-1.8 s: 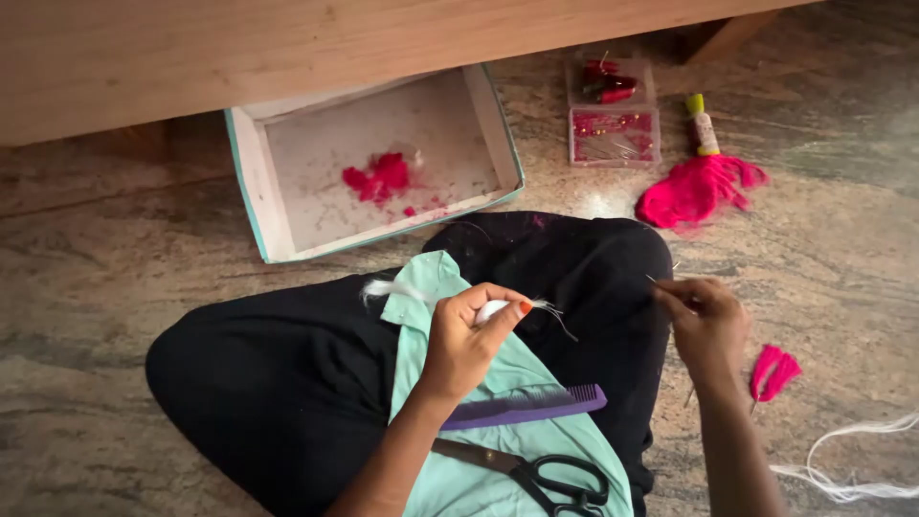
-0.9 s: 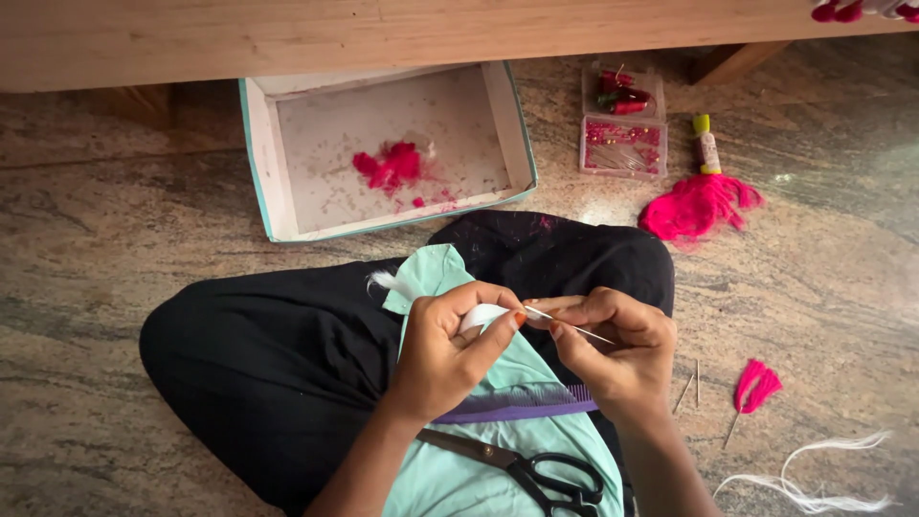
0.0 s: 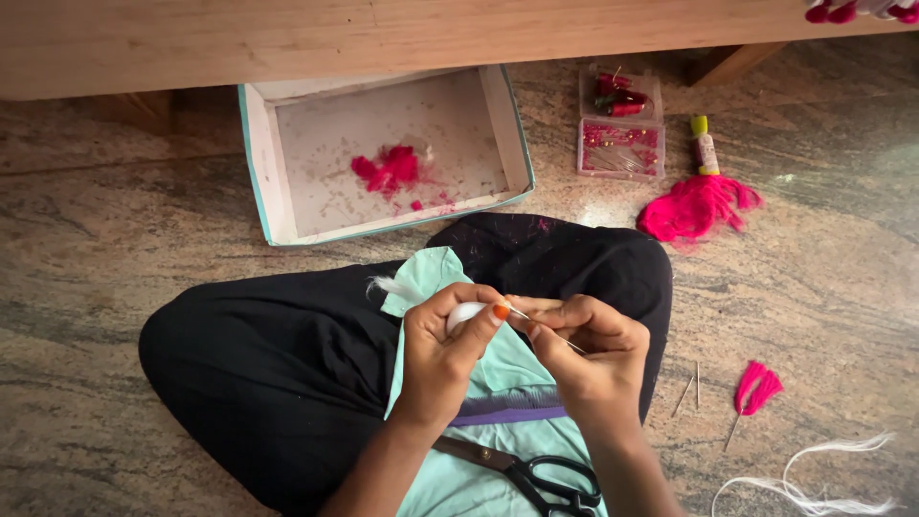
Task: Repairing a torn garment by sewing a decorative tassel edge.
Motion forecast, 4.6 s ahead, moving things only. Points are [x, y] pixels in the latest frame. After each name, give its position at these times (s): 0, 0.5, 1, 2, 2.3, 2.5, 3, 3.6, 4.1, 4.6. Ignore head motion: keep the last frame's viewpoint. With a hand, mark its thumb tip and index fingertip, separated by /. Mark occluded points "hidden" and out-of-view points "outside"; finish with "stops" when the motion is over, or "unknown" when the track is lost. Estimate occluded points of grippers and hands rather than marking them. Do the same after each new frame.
white thread bundle: [465, 313] [465, 309] [469, 313] [490, 324] [492, 318] [483, 310] [488, 319] [507, 328] [528, 283] [516, 302]
long sewing needle: [547, 330] [519, 314] [511, 338] [518, 356] [512, 353] [519, 347] [524, 350] [540, 349] [529, 309] [540, 313]
left hand: [500, 310]/[505, 309] [490, 301]/[497, 308] [500, 306]/[508, 310] [523, 337]/[511, 309] [520, 326]/[518, 306] [508, 313]/[515, 308] [519, 319]/[516, 315] [543, 347]/[517, 324] [518, 289]/[518, 288] [529, 307]/[515, 298]
right hand: [537, 327]/[537, 327] [526, 321]/[528, 321] [517, 320]/[517, 302] [531, 307]/[521, 316] [536, 305]/[526, 312] [531, 316]/[528, 293] [531, 315]/[524, 312] [547, 310]/[542, 317] [536, 326]/[526, 318] [544, 322]/[542, 314]

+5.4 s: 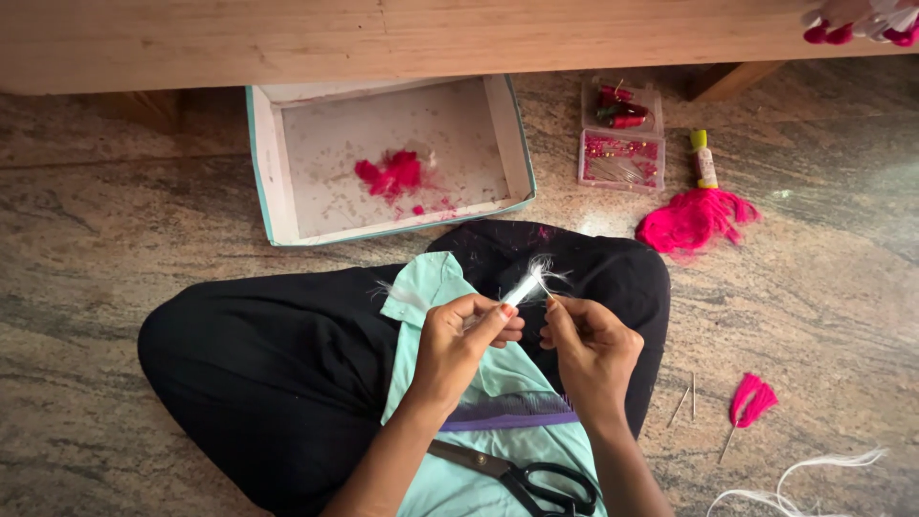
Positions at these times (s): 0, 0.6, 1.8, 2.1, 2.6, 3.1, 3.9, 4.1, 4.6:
white thread bundle: [520, 292] [497, 309] [567, 254] [659, 228] [678, 277] [654, 275] [676, 270] [631, 278] [669, 282]
long sewing needle: [549, 293] [528, 316] [682, 219] [700, 214] [740, 169] [745, 152] [769, 119] [752, 141] hidden
left hand: [506, 308]/[515, 315] [482, 276]/[511, 309] [477, 284]/[473, 273] [640, 212]/[671, 173] [681, 228]/[688, 200] [679, 222]/[675, 187] [669, 218]/[682, 179] [684, 239]/[679, 171] [755, 232]/[762, 220]
right hand: [553, 303]/[550, 300] [533, 326]/[535, 316] [692, 231]/[687, 223] [706, 219]/[703, 210] [725, 195]/[724, 191] [737, 168]/[742, 172] [760, 157]/[757, 149] [726, 174]/[734, 168] [778, 246]/[826, 226]

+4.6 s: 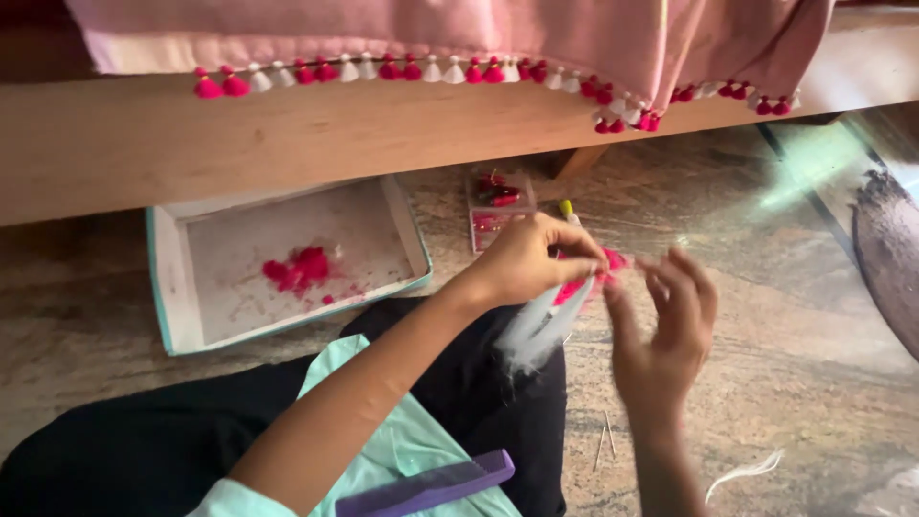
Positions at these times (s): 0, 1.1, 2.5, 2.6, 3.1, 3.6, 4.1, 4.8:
white thread bundle: [546, 323] [532, 349] [520, 350] [520, 348] [546, 346] [524, 351] [513, 373] [512, 371]
purple comb: [428, 487] [553, 361] [565, 348] [585, 366] [518, 370] [546, 377] [560, 356] [570, 332]
left hand: [599, 273]/[604, 262] [505, 385]/[518, 383] [455, 383]/[448, 385] [453, 383]/[446, 386] [467, 389]/[456, 386] [489, 379]/[498, 372] [476, 387]/[489, 385] [460, 399]/[472, 395]
right hand: [611, 283]/[640, 264] [558, 406]/[551, 397] [570, 388]/[575, 348] [573, 382]/[591, 343] [498, 391]/[501, 365] [538, 385]/[532, 371] [570, 392]/[571, 383] [594, 377]/[598, 350]

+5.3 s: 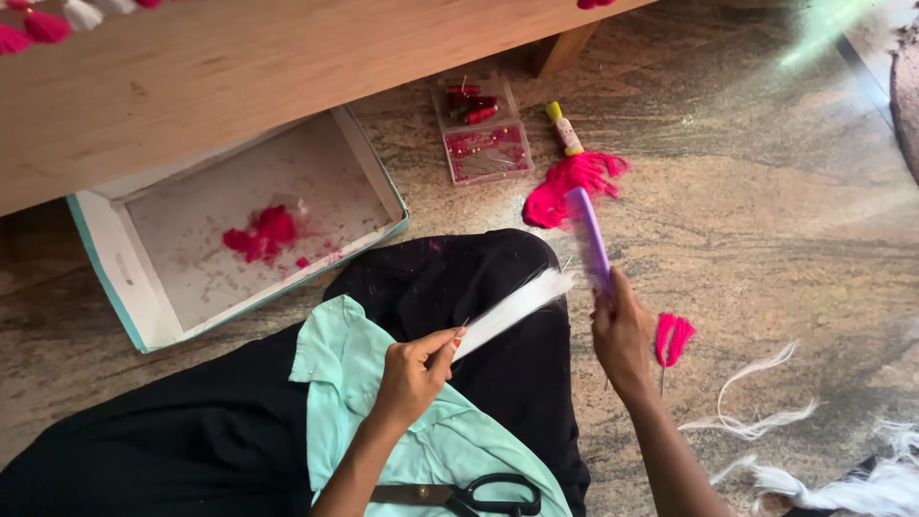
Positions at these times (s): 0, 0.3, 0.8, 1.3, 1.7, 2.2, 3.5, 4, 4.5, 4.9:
white thread bundle: [513, 309] [505, 310] [517, 304] [604, 213] [529, 270] [524, 282] [481, 294] [406, 286] [302, 275] [279, 204]
long sewing needle: hidden hidden hidden hidden hidden hidden hidden [368, 275] [247, 174] [243, 113]
purple comb: [593, 251] [604, 247] [651, 286] [682, 325] [541, 322] [605, 292] [601, 262] [454, 413] hidden hidden
left hand: [452, 342]/[462, 328] [443, 340]/[449, 326] [470, 341]/[481, 336] [621, 164]/[647, 150] [500, 314]/[512, 307] [472, 336]/[482, 331] [419, 341]/[430, 335] [358, 293]/[369, 280] [153, 123]/[165, 108] [185, 91]/[201, 97]
right hand: [595, 296]/[595, 273] [609, 291]/[604, 266] [652, 318]/[667, 301] [672, 347]/[673, 337] [584, 355]/[582, 338] [602, 318]/[599, 314] [610, 299]/[612, 284] [420, 295]/[421, 275] [274, 164]/[266, 158] [261, 137]/[257, 132]

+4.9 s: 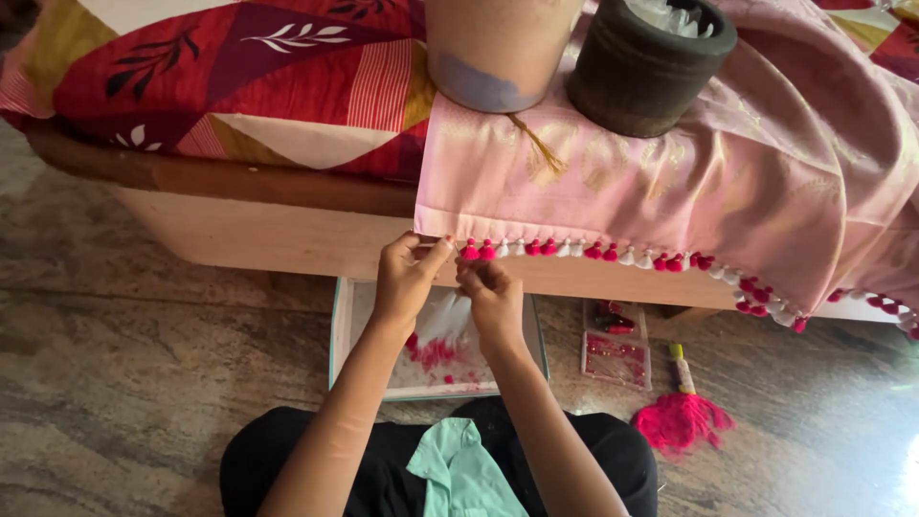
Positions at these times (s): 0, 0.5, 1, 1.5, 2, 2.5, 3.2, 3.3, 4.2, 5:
white thread bundle: [451, 319] [458, 310] [446, 314] [446, 311] [462, 317] [471, 282] hidden hidden [477, 295] [507, 216]
long sewing needle: [458, 253] hidden hidden hidden hidden hidden hidden hidden [515, 204] [596, 53]
pink saree with tassels: [696, 180] [705, 182] [708, 188] [715, 186] [715, 181] [736, 181] [771, 206] [774, 211] [781, 194] [782, 201]
left hand: [448, 239]/[451, 243] [458, 238]/[461, 239] [449, 230]/[462, 236] [453, 233]/[469, 232] [469, 220]/[472, 241] [493, 264]/[479, 233] [490, 252]/[513, 240] [494, 258]/[512, 233] [474, 261]/[498, 259] [475, 258]/[500, 262]
right hand: [461, 271]/[459, 267] [471, 260]/[468, 252] [460, 261]/[455, 254] [462, 260]/[466, 236] [477, 262]/[468, 258] [507, 259]/[501, 249] [507, 227]/[505, 227] [507, 224]/[505, 225] [523, 197]/[520, 194] [622, 30]/[621, 28]

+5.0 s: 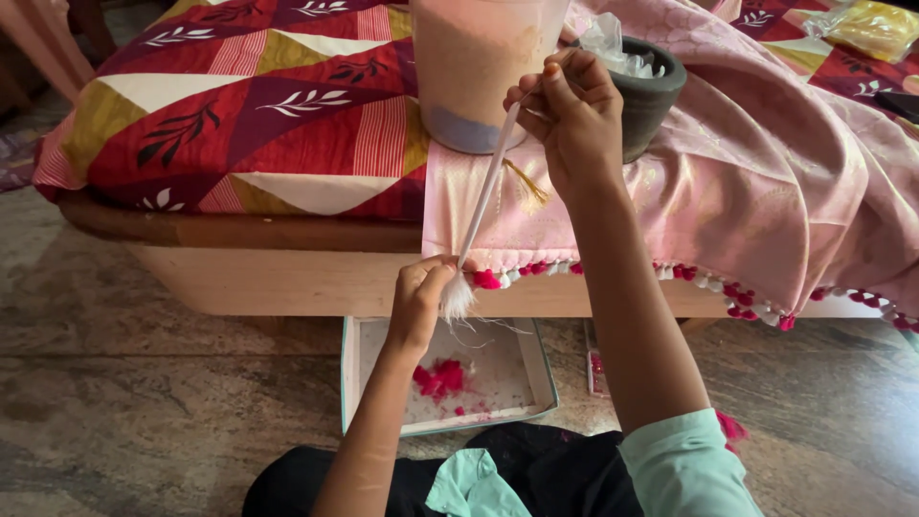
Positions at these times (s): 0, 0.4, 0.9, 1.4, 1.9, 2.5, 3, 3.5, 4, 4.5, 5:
white thread bundle: [474, 230] [474, 222] [464, 344] [454, 342] [457, 337] [458, 297] [457, 288] [451, 309] [452, 307] [456, 316] [449, 321]
purple comb: hidden hidden hidden hidden hidden hidden hidden hidden [544, 308] [545, 287] [551, 358]
pink saree with tassels: [704, 198] [691, 198] [673, 192] [674, 197] [677, 196] [692, 195] [688, 189] [683, 191] [683, 193] [682, 200] [682, 202]
left hand: [451, 270]/[474, 272] [461, 271]/[471, 268] [454, 277]/[435, 275] [458, 277]/[439, 286] [451, 276]/[439, 282] [456, 287]/[445, 290] [459, 267]/[465, 275] [459, 265]/[464, 276] [454, 268]/[464, 272] [455, 268]/[463, 274] [459, 272]/[462, 285]
right hand: [553, 67]/[552, 65] [565, 64]/[566, 61] [480, 426]/[476, 425] [457, 421]/[451, 426] [459, 419]/[455, 423] [464, 271]/[457, 269] [464, 307]/[463, 296] outside [524, 333]/[498, 308] [521, 306]/[498, 283] [524, 314]/[514, 314]

